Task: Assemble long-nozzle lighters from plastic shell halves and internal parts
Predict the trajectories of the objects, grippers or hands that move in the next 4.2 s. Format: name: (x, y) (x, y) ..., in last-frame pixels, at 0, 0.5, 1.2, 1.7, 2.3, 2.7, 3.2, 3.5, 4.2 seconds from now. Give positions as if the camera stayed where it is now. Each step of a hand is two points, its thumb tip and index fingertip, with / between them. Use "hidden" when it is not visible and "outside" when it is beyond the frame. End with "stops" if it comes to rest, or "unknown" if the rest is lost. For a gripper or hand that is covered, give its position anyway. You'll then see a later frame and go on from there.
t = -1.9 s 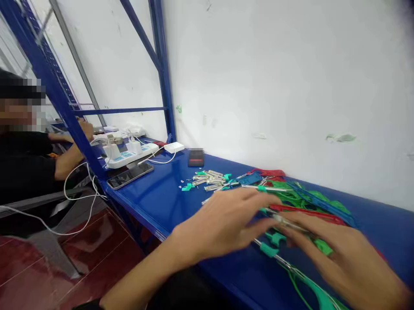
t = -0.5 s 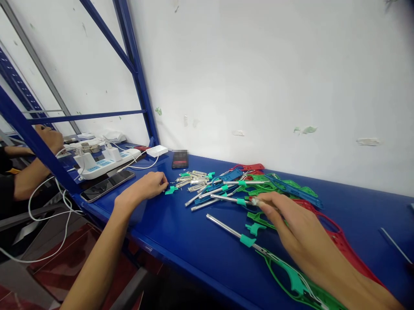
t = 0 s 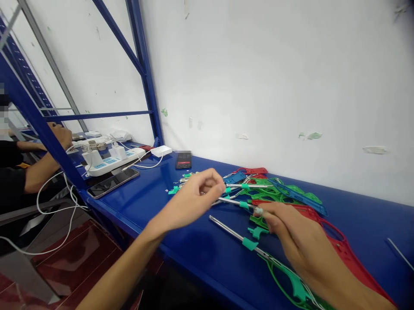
clear lighter fuel tank: (263, 214) (260, 219) (262, 220) (262, 220) (264, 222) (264, 225) (263, 224) (263, 223) (265, 221)
small white valve lever: hidden (255, 210) (257, 212) (256, 212) (258, 220) (258, 222) (258, 221) (258, 218) (262, 214)
left hand: (227, 186)/(221, 194) (263, 212)/(251, 213) (266, 206)/(253, 214) (258, 207)/(252, 219) (258, 213)/(252, 232) (258, 217)/(254, 237) (260, 216)/(256, 232) (263, 215)/(253, 225) (267, 217)/(265, 216)
right hand: (265, 215)/(255, 214) (261, 222)/(253, 221) (262, 222)/(256, 221) (261, 222)/(256, 221) (265, 223)/(256, 220) (266, 222)/(260, 229) (264, 221)/(258, 227) (263, 224)/(255, 226) (269, 221)/(264, 241)

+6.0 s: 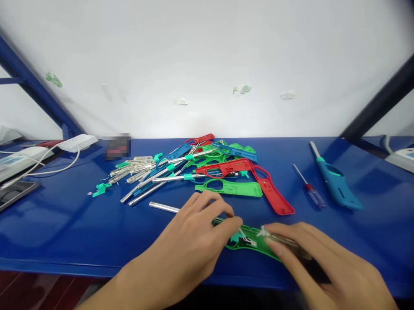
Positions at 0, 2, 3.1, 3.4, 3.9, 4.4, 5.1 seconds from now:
clear lighter fuel tank: (286, 244) (301, 251) (297, 249) (296, 247) (292, 242) (280, 228) (276, 231)
green shell half with metal nozzle: (247, 239) (280, 250) (273, 245) (265, 237) (255, 235) (251, 235) (247, 235)
right hand: (279, 248)/(271, 237) (288, 246)/(274, 241) (288, 244)/(275, 241) (286, 245)/(273, 237) (276, 242)/(272, 236) (268, 226)/(266, 225) (272, 236)/(259, 226)

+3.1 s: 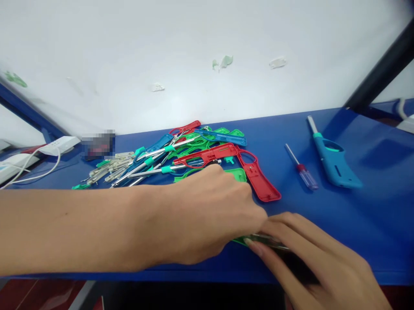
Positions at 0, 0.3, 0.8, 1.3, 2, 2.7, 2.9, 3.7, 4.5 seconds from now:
clear lighter fuel tank: (270, 242) (270, 240) (267, 234) (253, 220) (252, 222) (244, 223) (244, 223) (245, 224) (242, 230)
green shell half with metal nozzle: (241, 240) (235, 231) (228, 229) (224, 229) (219, 230) stops
left hand: (217, 221)/(220, 237) (215, 214)/(211, 225) (218, 211)/(227, 217) (216, 211)/(224, 215) (212, 213)/(218, 219) (215, 213)/(219, 218) (215, 214)/(218, 219) (215, 214)/(219, 218) (218, 239)/(223, 225)
right hand: (259, 238)/(249, 233) (257, 239)/(248, 229) (249, 235)/(247, 228) (238, 219)/(241, 216) (249, 227)/(234, 218) (232, 229)/(226, 214) (237, 228)/(227, 215) (247, 225)/(233, 219) (229, 229)/(225, 216)

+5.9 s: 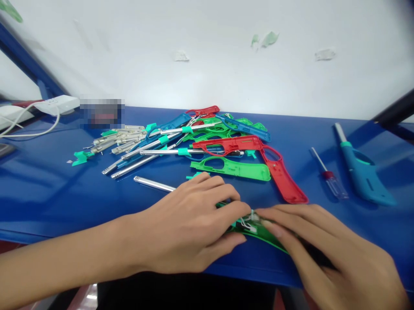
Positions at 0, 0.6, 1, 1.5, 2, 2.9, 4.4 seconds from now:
left hand: (243, 231)/(246, 215) (247, 236)/(244, 220) (242, 233)/(243, 229) (244, 234)/(249, 223) (243, 234)/(250, 222) (243, 234)/(250, 227) (244, 234)/(249, 227)

